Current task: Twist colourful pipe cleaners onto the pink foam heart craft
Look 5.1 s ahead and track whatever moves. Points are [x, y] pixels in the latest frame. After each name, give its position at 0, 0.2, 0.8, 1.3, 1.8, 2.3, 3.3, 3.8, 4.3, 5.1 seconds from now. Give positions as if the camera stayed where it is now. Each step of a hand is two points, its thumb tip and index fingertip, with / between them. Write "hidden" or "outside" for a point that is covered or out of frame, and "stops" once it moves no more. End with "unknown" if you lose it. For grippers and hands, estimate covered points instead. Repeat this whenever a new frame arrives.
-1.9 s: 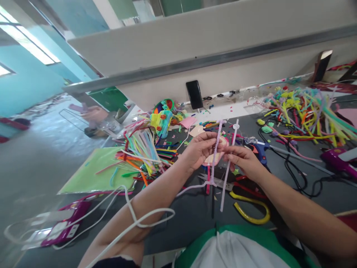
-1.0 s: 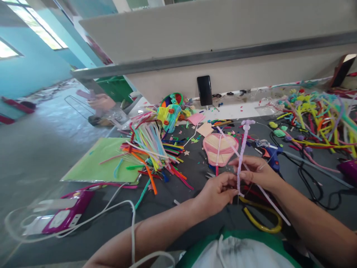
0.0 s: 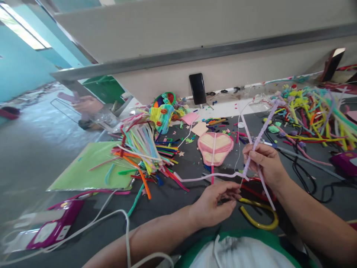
wire hoop with twisted lavender pipe cleaner: [258, 140] [253, 143] [249, 149] [243, 148] [203, 127] [197, 123] [197, 128] [233, 133] [233, 133] [223, 134]
plain pale lavender pipe cleaner: [257, 164] [250, 165] [241, 166] [236, 165] [259, 177] [226, 151] [233, 170] [254, 157] stops
left hand: [236, 203]/[241, 187] [241, 209]/[243, 190] [233, 188]/[229, 188] [229, 187]/[227, 188] [203, 161]/[202, 160] [198, 157]/[198, 155] [199, 157]/[198, 155] [218, 169]/[216, 171] [215, 169]/[214, 165] [217, 177]/[221, 173]
right hand: [250, 153]/[246, 152] [244, 161]/[240, 159] [238, 169]/[234, 167] [242, 186]/[227, 160] [253, 146]/[247, 137] [247, 157]/[238, 150] [249, 160]/[246, 166] [221, 171]/[216, 168] [224, 163]/[223, 166] [221, 166]/[224, 169]

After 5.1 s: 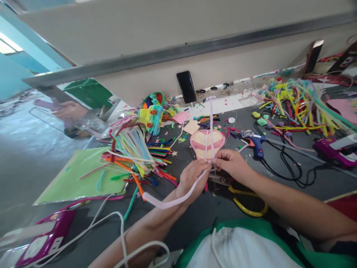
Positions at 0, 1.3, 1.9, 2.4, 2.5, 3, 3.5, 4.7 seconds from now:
wire hoop with twisted lavender pipe cleaner: [212, 130] [204, 133] [206, 132] [200, 140] [203, 134] [198, 145] [196, 145] [204, 133]
left hand: [209, 172]/[212, 167] [211, 167]/[209, 167] [202, 165]/[201, 162] [202, 161]/[194, 156] [192, 158]/[188, 152] [208, 173]/[207, 171] [209, 176]/[209, 174] [208, 171]/[202, 161]
right hand: [212, 162]/[215, 164] [215, 169]/[216, 170] [210, 166]/[215, 167] [210, 172]/[215, 172] [213, 168]/[216, 169] [213, 175]/[215, 176] [215, 178]/[216, 177] [214, 166]/[217, 167]

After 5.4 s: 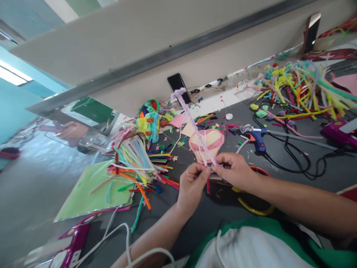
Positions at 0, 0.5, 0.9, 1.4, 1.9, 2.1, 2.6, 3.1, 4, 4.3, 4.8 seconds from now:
wire hoop with twisted lavender pipe cleaner: [195, 129] [204, 128] [198, 130] [196, 130] [189, 142] [185, 144] [186, 148] [200, 135] [194, 149] [197, 143] [194, 147]
left hand: [209, 170]/[207, 173] [209, 170]/[208, 170] [209, 171]/[209, 173] [204, 177]/[209, 171] [205, 176]/[208, 172] [204, 176]/[209, 168] [191, 173]/[202, 165] [184, 168]/[185, 170] [187, 156]/[177, 155] [192, 164]/[188, 150] [200, 167]/[199, 162]
right hand: [213, 169]/[217, 170] [210, 170]/[215, 168] [209, 173]/[215, 169] [212, 168]/[217, 170] [210, 177]/[213, 176] [208, 176]/[212, 173] [210, 175]/[214, 175] [216, 167]/[222, 166] [208, 177]/[215, 177] [212, 170]/[218, 170] [212, 173]/[217, 173]

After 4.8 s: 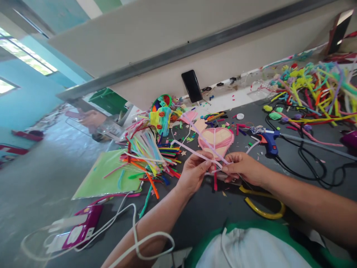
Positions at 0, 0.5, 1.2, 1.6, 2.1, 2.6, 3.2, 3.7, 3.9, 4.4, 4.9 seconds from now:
wire hoop with twisted lavender pipe cleaner: [206, 142] [200, 143] [199, 145] [204, 139] [211, 129] [205, 138] [204, 136] [205, 138] [205, 139] [202, 142] [200, 145]
left hand: [211, 162]/[210, 158] [212, 164]/[210, 161] [205, 171]/[208, 169] [208, 159]/[208, 162] [212, 163]/[209, 163] [219, 166]/[209, 163] [220, 170]/[221, 175] [222, 170]/[220, 171] [215, 172]/[219, 167] [215, 172]/[218, 167] [215, 168]/[218, 167]
right hand: [222, 170]/[227, 170] [223, 171]/[226, 171] [227, 180]/[229, 177] [226, 174]/[227, 172] [225, 161]/[229, 163] [222, 169]/[223, 167] [221, 166]/[225, 166] [222, 164]/[227, 166] [223, 160]/[225, 163] [220, 166]/[225, 169] [220, 172]/[222, 170]

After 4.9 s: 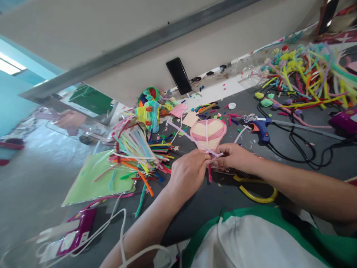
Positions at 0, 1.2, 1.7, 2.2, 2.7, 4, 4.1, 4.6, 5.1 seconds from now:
wire hoop with twisted lavender pipe cleaner: [190, 138] [187, 138] [199, 134] [189, 142] [202, 120] [193, 133] [194, 134] [192, 132] [164, 68]
left hand: [208, 160]/[210, 159] [199, 147]/[199, 161] [203, 163]/[207, 157] [205, 158]/[203, 162] [198, 156]/[204, 149] [216, 161]/[216, 165] [216, 163]/[216, 167] [208, 154]/[209, 155] [188, 137]/[191, 139]
right hand: [213, 164]/[215, 162] [208, 163]/[214, 171] [213, 153]/[215, 159] [210, 168]/[217, 166] [223, 150]/[227, 150] [222, 162]/[221, 157] [222, 161]/[221, 157] [220, 147]/[212, 142] [208, 132]/[193, 118]

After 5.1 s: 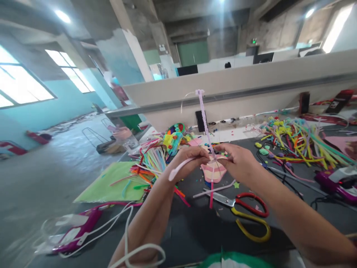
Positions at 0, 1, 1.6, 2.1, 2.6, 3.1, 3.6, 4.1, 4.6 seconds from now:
wire hoop with twisted lavender pipe cleaner: [206, 128] [173, 111] [183, 111] [188, 106] [189, 106] [189, 99] [184, 109] [192, 102] [185, 108]
left hand: [210, 159]/[210, 162] [191, 141]/[191, 142] [197, 145]/[198, 145] [201, 147]/[201, 147] [203, 151]/[207, 148] [188, 140]/[191, 132] [205, 146]/[204, 147] [200, 143]/[201, 144] [200, 142]/[201, 142]
right hand: [219, 160]/[213, 151] [202, 141]/[202, 145] [199, 148]/[200, 146] [202, 144]/[205, 145] [204, 142]/[207, 143] [207, 140]/[210, 140] [203, 143]/[205, 141] [204, 139]/[205, 142] [204, 139]/[204, 140]

